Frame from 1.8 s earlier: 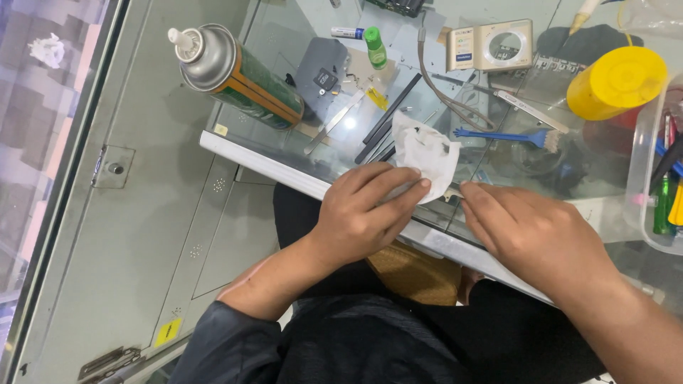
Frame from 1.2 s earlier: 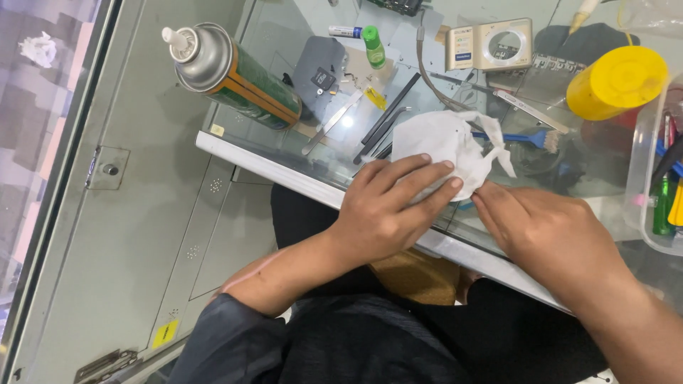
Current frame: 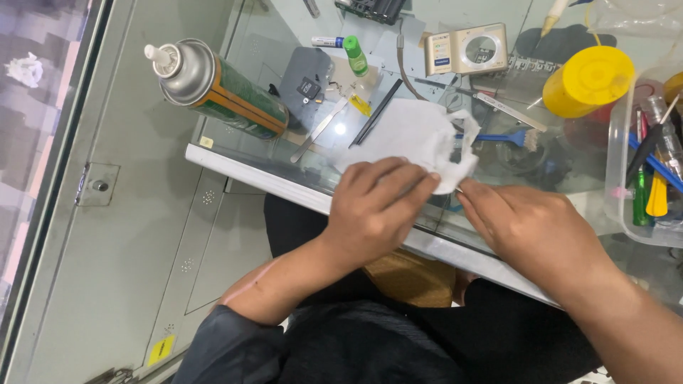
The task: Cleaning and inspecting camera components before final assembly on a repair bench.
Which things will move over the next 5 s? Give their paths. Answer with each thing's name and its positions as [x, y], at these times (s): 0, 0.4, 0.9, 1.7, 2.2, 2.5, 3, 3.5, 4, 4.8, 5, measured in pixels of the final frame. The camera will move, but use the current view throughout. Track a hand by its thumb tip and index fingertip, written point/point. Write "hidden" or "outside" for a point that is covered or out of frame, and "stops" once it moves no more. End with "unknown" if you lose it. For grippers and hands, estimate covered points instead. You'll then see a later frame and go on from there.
white tissue: [418, 141] [417, 142] [400, 124] [415, 138] [404, 128] [431, 141] [448, 148] [471, 181] [444, 121] [446, 157] [419, 162]
silver camera back casing with screen window: [457, 191] [459, 188] [428, 183] [429, 202] [430, 166] [465, 175] [469, 188] [497, 197] [534, 209] [528, 179] [534, 169]
left hand: [417, 183]/[432, 175] [409, 184]/[429, 175] [355, 155]/[367, 141] [404, 181]/[415, 170] [385, 159]/[393, 150] [422, 170]/[426, 163] [416, 174]/[424, 160] [443, 242]/[463, 224] [457, 220]/[476, 194] [413, 203]/[434, 175] [373, 157]/[381, 130]
right hand: [469, 199]/[469, 190] [470, 204]/[465, 181] [468, 203]/[464, 182] [457, 214]/[458, 170] [469, 201]/[489, 123] [437, 235]/[494, 118] [461, 232]/[534, 102] [478, 245]/[540, 111] [520, 280]/[533, 110] [577, 264]/[528, 118] [642, 235]/[524, 112]

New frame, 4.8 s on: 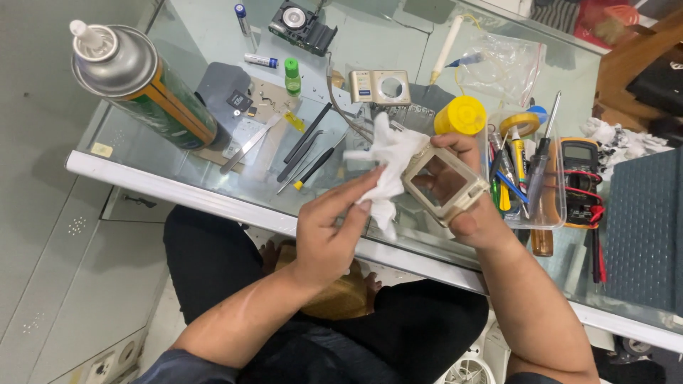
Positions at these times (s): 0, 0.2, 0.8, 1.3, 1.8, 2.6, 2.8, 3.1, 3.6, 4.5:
white tissue: [390, 165] [361, 172] [370, 186] [401, 176] [408, 198] [348, 165] [433, 189] [404, 177] [357, 168] [369, 165]
silver camera back casing with screen window: [444, 183] [447, 175] [439, 173] [437, 191] [435, 197] [455, 193] [484, 193] [460, 198] [440, 175] [428, 191]
left hand: [363, 205]/[381, 181] [322, 167]/[327, 144] [372, 207]/[360, 192] [423, 224]/[419, 210] [418, 219]/[406, 220] [369, 198]/[366, 180] [431, 241]/[431, 233] [396, 205]/[398, 210] [353, 183]/[359, 170] [380, 189]/[392, 184]
right hand: [481, 240]/[435, 142] [515, 214]/[433, 137] [466, 218]/[438, 138] [434, 245]/[427, 150] [443, 236]/[417, 160] [529, 197]/[440, 154] [502, 208]/[435, 154] [518, 194]/[437, 157] [436, 209]/[455, 128] [448, 234]/[468, 117]

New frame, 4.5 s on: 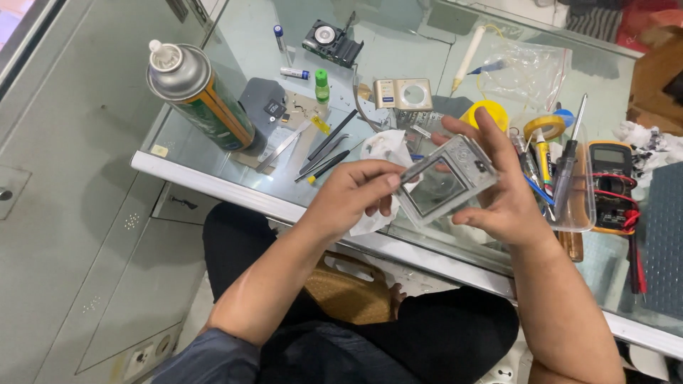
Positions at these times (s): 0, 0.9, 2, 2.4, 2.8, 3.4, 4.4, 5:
silver camera back casing with screen window: [443, 181] [446, 189] [456, 193] [452, 191] [450, 197] [467, 176] [458, 189] [440, 196]
green and orange spray can: [205, 102] [205, 102] [386, 206] [390, 205] [387, 190] [365, 213] [343, 195] [341, 218]
left hand: [398, 181]/[410, 177] [247, 94]/[145, 45] [416, 223]/[429, 151] [418, 223]/[436, 159] [411, 208]/[431, 143] [387, 233]/[406, 172] [367, 213]/[374, 155] [375, 229]/[414, 192]
right hand: [461, 221]/[481, 111] [456, 217]/[452, 145] [470, 218]/[448, 144] [467, 216]/[447, 143] [461, 221]/[447, 148] [466, 211]/[487, 134] [464, 216]/[461, 138] [456, 211]/[436, 145]

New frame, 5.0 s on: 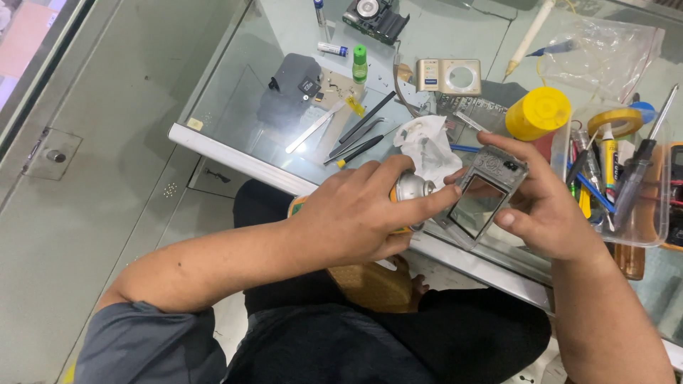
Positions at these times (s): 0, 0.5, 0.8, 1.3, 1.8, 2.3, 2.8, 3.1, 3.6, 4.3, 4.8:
silver camera back casing with screen window: [481, 196] [486, 212] [487, 201] [487, 196] [487, 197] [470, 202] [478, 199] [484, 187] [555, 180] [647, 200] [621, 180]
green and orange spray can: [368, 210] [395, 214] [383, 238] [386, 232] [379, 220] [206, 85] [222, 51] [222, 52] [249, 55] stops
small blue brush: [465, 149] [465, 149] [465, 149] [465, 149] [465, 149] [465, 149] [465, 149] [465, 149] [465, 149] [528, 119] [550, 60]
left hand: [403, 225]/[452, 191] [424, 243]/[462, 186] [408, 276]/[464, 220] [432, 246]/[485, 219] [432, 240]/[482, 214] [226, 54]/[149, 4] [234, 19]/outside [231, 27]/outside [343, 140]/[349, 134] [521, 129]/[518, 118] [497, 99]/[514, 77]
right hand: [498, 215]/[482, 139] [508, 237]/[494, 157] [495, 240]/[514, 177] [486, 228]/[495, 181] [488, 231]/[496, 180] [483, 237]/[488, 148] [487, 236]/[493, 157] [488, 223]/[495, 144] [546, 218]/[575, 114] [663, 239]/[670, 123] [665, 205]/[655, 92]

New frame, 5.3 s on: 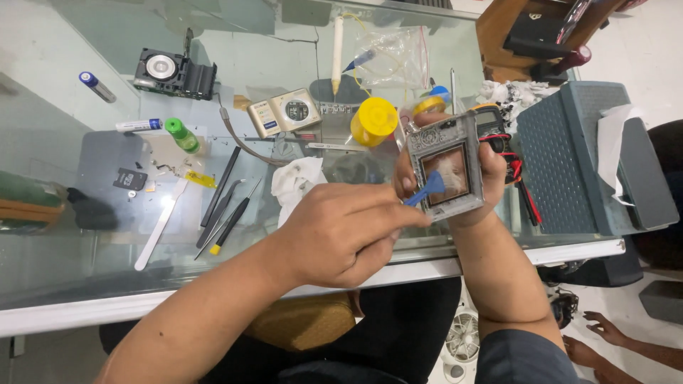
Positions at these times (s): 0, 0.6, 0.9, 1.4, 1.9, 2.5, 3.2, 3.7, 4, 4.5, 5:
silver camera back casing with screen window: [446, 167] [420, 184] [426, 180] [419, 180] [411, 179] [420, 185] [423, 179] [436, 161] [411, 169] [412, 168] [418, 166]
small blue brush: [424, 192] [425, 186] [439, 215] [410, 179] [387, 192] [380, 200] [373, 209] [384, 199] [373, 174] [381, 192] [372, 202]
left hand: [396, 227]/[426, 216] [407, 208]/[413, 196] [419, 233]/[427, 226] [403, 205]/[409, 197] [391, 196]/[398, 198] [380, 211]/[376, 205] [386, 207]/[388, 201] [383, 196]/[382, 192] [385, 175]/[378, 180] [393, 191]/[385, 194] [390, 189]/[383, 189]
right hand: [484, 145]/[417, 118] [457, 154]/[391, 147] [463, 147]/[395, 139] [451, 148]/[393, 140] [445, 157]/[398, 135] [452, 202]/[414, 146] [456, 190]/[418, 135] [466, 166]/[430, 112] [449, 162]/[402, 114] [449, 162]/[400, 114] [460, 164]/[410, 111]

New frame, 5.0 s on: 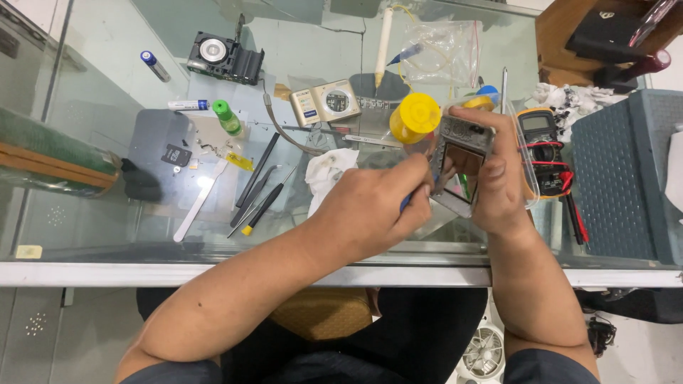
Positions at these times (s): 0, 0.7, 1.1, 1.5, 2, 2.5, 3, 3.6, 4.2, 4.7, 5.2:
silver camera back casing with screen window: [461, 165] [454, 183] [449, 183] [454, 183] [456, 188] [456, 185] [457, 185] [453, 180] [463, 182] [463, 192] [457, 193]
small blue brush: [411, 196] [417, 181] [415, 185] [407, 180] [426, 182] [405, 170] [443, 175] [441, 179] [426, 215] [421, 215] [427, 225]
left hand: [430, 185]/[422, 185] [423, 180]/[431, 185] [416, 178]/[423, 185] [410, 176]/[415, 178] [415, 191]/[415, 196] [399, 178]/[395, 189] [427, 204]/[437, 197] [421, 203]/[421, 210] [435, 215]/[441, 212] [422, 211]/[421, 208] [427, 221]/[435, 221]
right hand: [509, 167]/[458, 107] [502, 172]/[436, 127] [502, 166]/[433, 129] [516, 162]/[442, 124] [516, 159]/[444, 130] [516, 155]/[436, 130] [517, 149]/[435, 138] [503, 147]/[432, 137] [519, 170]/[454, 135] [513, 200]/[456, 149] [500, 205]/[449, 152]

